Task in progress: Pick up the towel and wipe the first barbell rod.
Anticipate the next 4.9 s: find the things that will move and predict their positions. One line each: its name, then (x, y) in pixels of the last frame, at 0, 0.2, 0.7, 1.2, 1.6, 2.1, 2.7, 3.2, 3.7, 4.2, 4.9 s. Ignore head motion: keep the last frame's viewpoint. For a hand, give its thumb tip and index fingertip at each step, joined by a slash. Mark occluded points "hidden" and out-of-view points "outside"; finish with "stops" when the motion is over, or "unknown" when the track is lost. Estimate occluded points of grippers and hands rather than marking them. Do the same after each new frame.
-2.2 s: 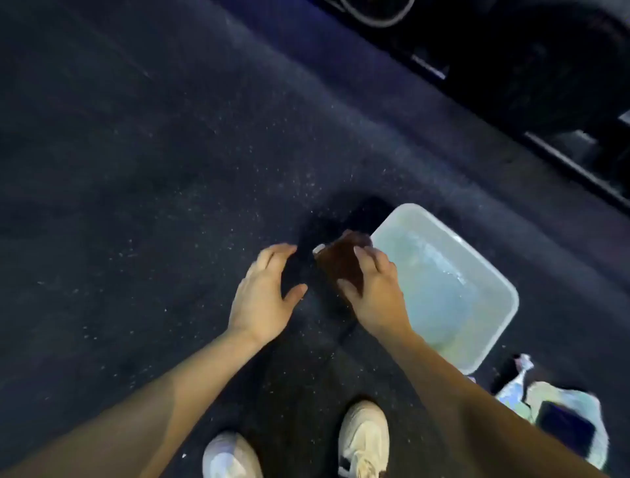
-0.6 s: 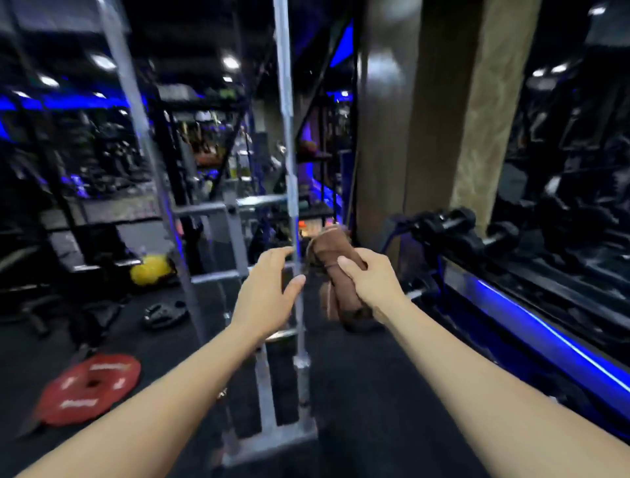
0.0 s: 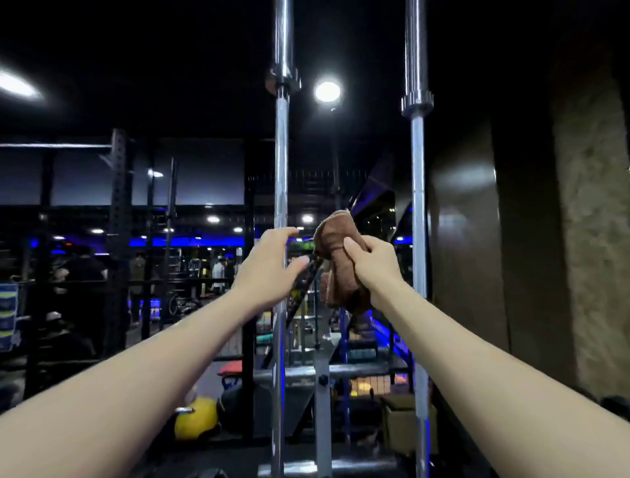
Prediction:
brown towel: (341, 261) (335, 196) (322, 112) (296, 60) (289, 53) (274, 71) (292, 94) (288, 90) (296, 99) (308, 108) (301, 102)
left hand: (307, 255)/(298, 227) (294, 193)/(286, 170) (282, 118)/(277, 97) (274, 84)/(262, 59) (278, 78)/(272, 75) (280, 80)/(274, 69) (277, 80)/(274, 76) (277, 81)/(276, 72) (275, 81)/(270, 76) (271, 84)/(272, 84) (285, 78)/(278, 75)
right hand: (345, 240)/(341, 251) (340, 175)/(336, 184) (324, 95)/(323, 103) (294, 50)/(298, 48) (293, 55)/(295, 42) (281, 79)/(260, 55) (279, 69)/(273, 64) (263, 72)/(264, 70) (278, 73)/(275, 69) (295, 78)/(293, 78) (283, 70)/(278, 67)

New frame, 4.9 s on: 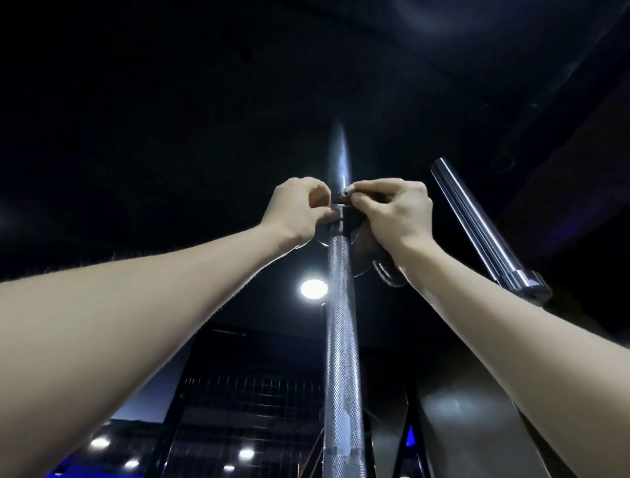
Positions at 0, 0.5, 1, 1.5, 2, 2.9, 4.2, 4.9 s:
brown towel: (369, 244) (359, 235) (367, 259) (369, 260) (362, 234) (370, 237) (373, 266) (362, 263)
left hand: (342, 209)/(330, 206) (337, 209)/(326, 199) (332, 212)/(324, 186) (336, 208)/(326, 197) (343, 201)/(332, 186) (342, 206)/(335, 190) (334, 210)/(326, 209) (330, 207)/(315, 198)
right hand: (350, 192)/(345, 185) (335, 187)/(325, 181) (347, 215)/(346, 208) (360, 215)/(361, 206) (339, 186)/(332, 178) (348, 192)/(342, 181) (362, 222)/(362, 213) (352, 220)/(355, 210)

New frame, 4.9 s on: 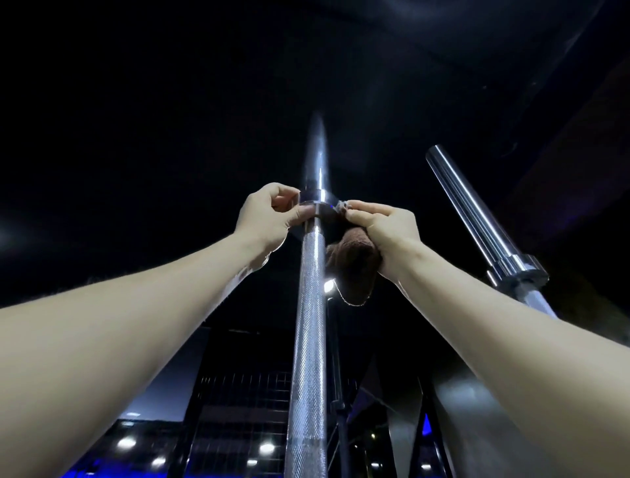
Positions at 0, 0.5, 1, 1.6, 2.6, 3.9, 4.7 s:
brown towel: (353, 257) (361, 239) (368, 284) (359, 268) (325, 278) (344, 266) (323, 255)
left hand: (318, 204)/(303, 196) (332, 195)/(322, 183) (326, 201)/(320, 192) (303, 303)/(302, 300) (338, 366)/(327, 314) (333, 368)/(323, 316) (336, 364)/(322, 313)
right hand: (341, 216)/(343, 206) (340, 196)/(339, 185) (351, 237)/(351, 228) (317, 218)/(335, 212) (306, 268)/(293, 254) (326, 232)/(324, 221) (309, 238)/(292, 239)

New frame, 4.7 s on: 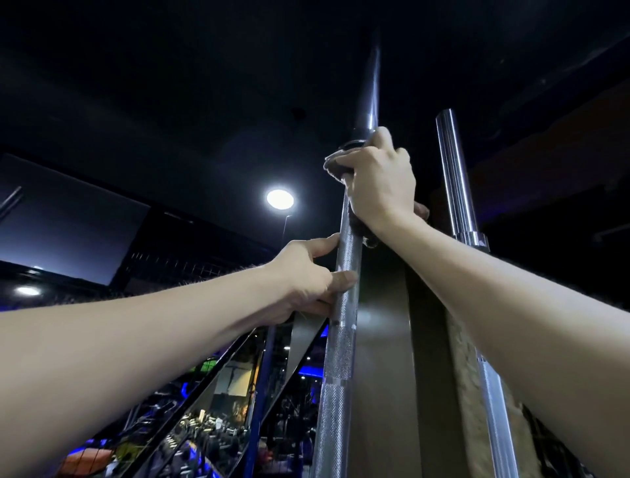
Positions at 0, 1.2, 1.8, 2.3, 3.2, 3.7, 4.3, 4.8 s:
brown towel: (356, 187) (363, 185) (371, 193) (364, 185) (355, 192) (354, 205) (353, 206) (349, 207)
left hand: (358, 277)/(343, 235) (360, 277)/(346, 235) (357, 274)/(347, 231) (361, 276)/(345, 232) (355, 279)/(340, 237) (348, 285)/(343, 250) (348, 301)/(347, 262) (349, 302)/(341, 260)
right hand: (350, 168)/(332, 162) (355, 164)/(342, 156) (367, 164)/(368, 146) (354, 160)/(343, 146) (352, 174)/(334, 170) (349, 190)/(331, 179) (352, 200)/(335, 186) (350, 206)/(330, 190)

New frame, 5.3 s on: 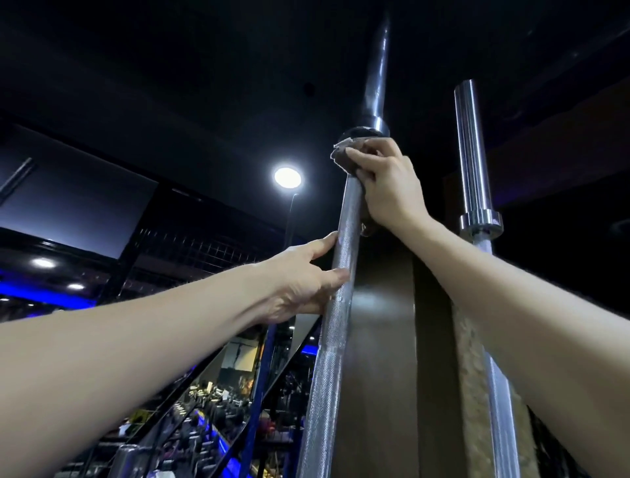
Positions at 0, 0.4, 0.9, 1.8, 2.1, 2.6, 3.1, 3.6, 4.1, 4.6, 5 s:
brown towel: (358, 172) (360, 191) (354, 249) (330, 274) (344, 220) (335, 232) (337, 228) (322, 229) (313, 261) (304, 291) (316, 255)
left hand: (352, 272)/(343, 232) (350, 272)/(344, 232) (349, 291)/(349, 240) (334, 327)/(336, 275) (332, 329)/(331, 282) (325, 327)/(325, 281) (325, 326)/(323, 278) (311, 325)/(309, 279) (312, 323)/(310, 276) (307, 333)/(312, 305) (305, 389)/(313, 336)
right hand: (362, 168)/(344, 150) (355, 176)/(345, 160) (350, 233)/(330, 210) (326, 264)/(312, 247) (341, 209)/(326, 191) (330, 218)/(317, 200) (330, 213)/(320, 197) (316, 216)/(302, 204) (313, 256)/(296, 236) (295, 297)/(291, 276) (319, 255)/(301, 235)

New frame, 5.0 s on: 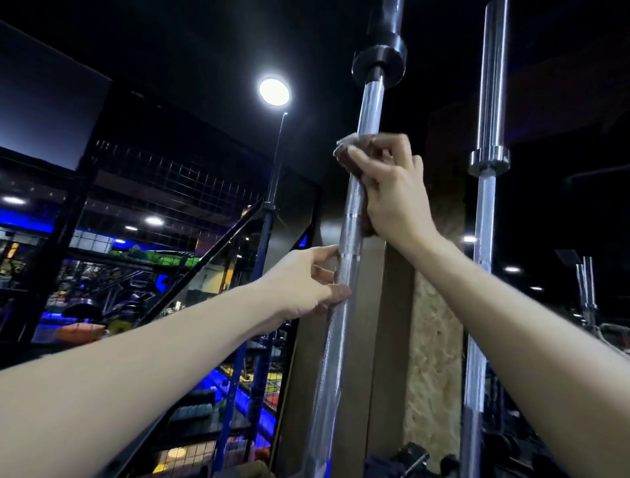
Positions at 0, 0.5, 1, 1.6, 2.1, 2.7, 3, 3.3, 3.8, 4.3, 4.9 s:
brown towel: (360, 173) (358, 192) (354, 212) (354, 215) (354, 245) (350, 292) (375, 386) (376, 348) (397, 236) (363, 242) (332, 225)
left hand: (352, 292)/(354, 248) (349, 293)/(338, 250) (346, 293)/(338, 261) (347, 317)/(346, 272) (346, 314)/(341, 274) (330, 325)/(333, 299) (331, 326)/(338, 312) (350, 272)/(359, 282) (430, 207)/(402, 187) (397, 209)/(367, 195) (365, 194)/(336, 178)
right hand: (365, 173)/(346, 152) (363, 182)/(344, 161) (354, 203)/(339, 185) (361, 212)/(343, 188) (358, 244)/(342, 216) (346, 292)/(331, 262) (368, 345)/(353, 313) (363, 310)/(372, 295) (408, 225)/(394, 228) (387, 175)/(387, 184) (347, 176)/(351, 182)

